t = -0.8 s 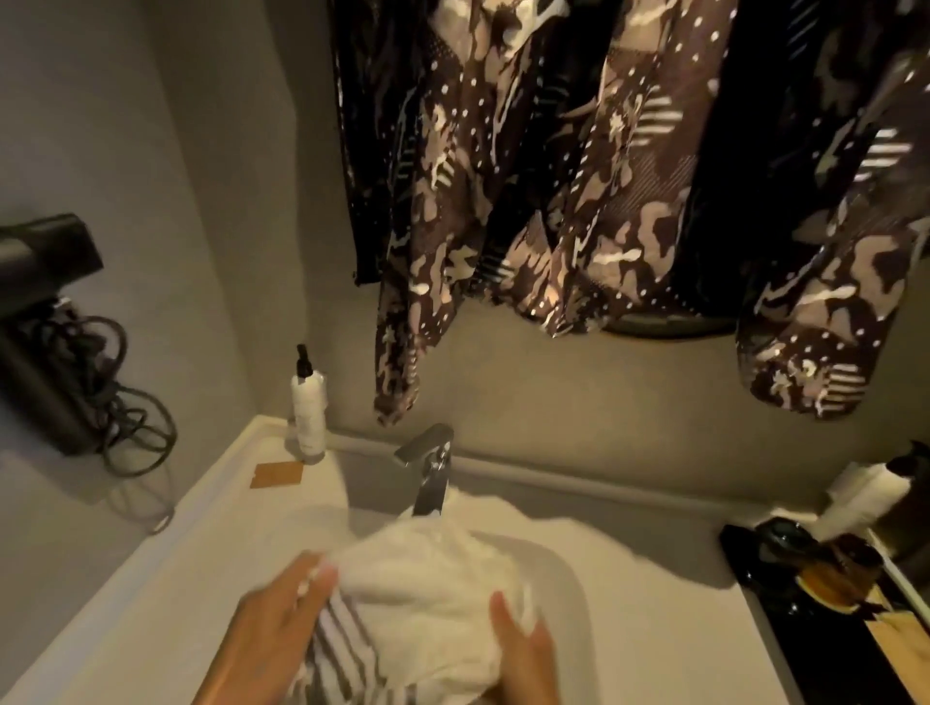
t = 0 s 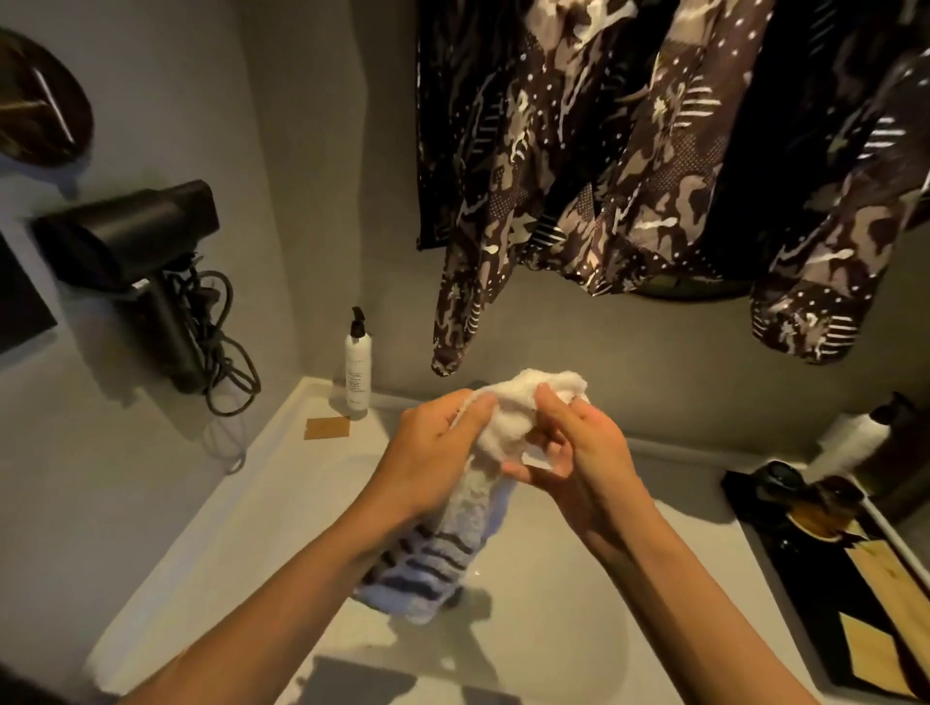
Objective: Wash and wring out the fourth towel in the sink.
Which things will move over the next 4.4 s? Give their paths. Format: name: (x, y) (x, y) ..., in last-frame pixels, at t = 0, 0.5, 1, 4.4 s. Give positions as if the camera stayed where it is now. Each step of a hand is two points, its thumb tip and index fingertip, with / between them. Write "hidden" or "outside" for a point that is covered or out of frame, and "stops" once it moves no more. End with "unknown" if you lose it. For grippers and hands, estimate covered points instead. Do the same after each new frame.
white towel with dark stripes: (468, 494) (502, 400) (546, 412) hidden
left hand: (489, 393)/(508, 415) (353, 212)/(353, 274) (431, 90)/(392, 150) unknown
right hand: (537, 386)/(517, 388) (694, 396)/(698, 366) (727, 303)/(719, 275) unknown

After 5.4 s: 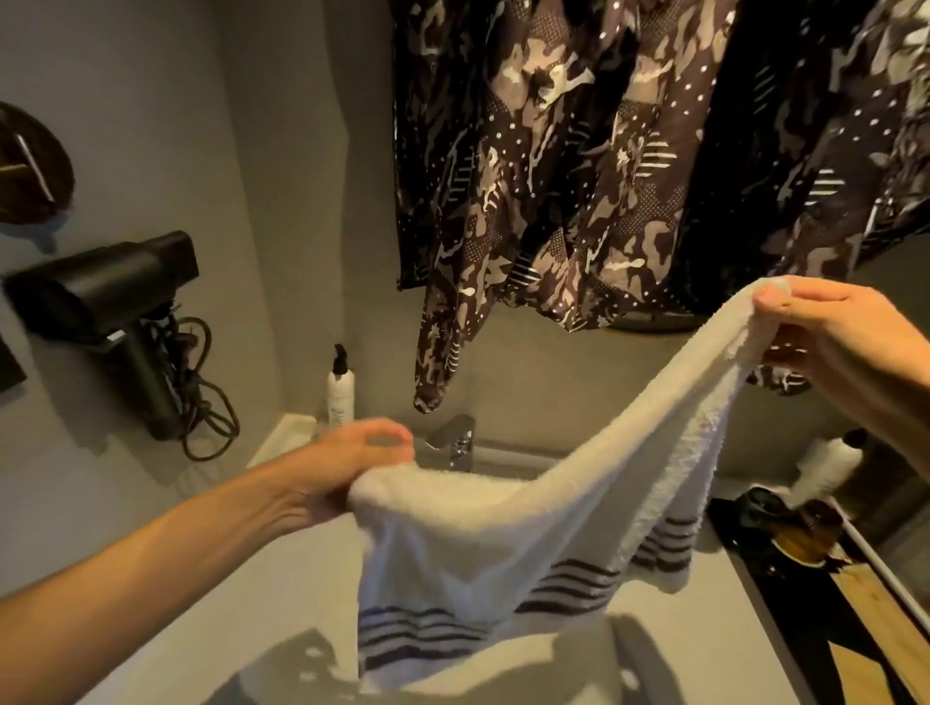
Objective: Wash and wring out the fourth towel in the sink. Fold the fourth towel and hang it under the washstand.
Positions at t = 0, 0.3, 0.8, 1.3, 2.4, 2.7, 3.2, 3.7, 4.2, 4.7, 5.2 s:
white towel with dark stripes: (538, 538) (523, 470) (489, 408) (486, 478) (483, 329) (511, 568) outside outside outside outside outside
left hand: (415, 460)/(418, 447) (331, 344)/(311, 341) (318, 331)/(305, 331) (444, 367)/(434, 386) (408, 165)/(441, 196) (474, 474)/(495, 490) outside/(714, 642) outside outside outside outside
right hand: (746, 293)/(726, 308) (733, 347)/(726, 370) (715, 250)/(700, 304) (525, 367)/(553, 397) (542, 270)/(528, 281) (582, 424)/(558, 444) outside outside outside outside outside

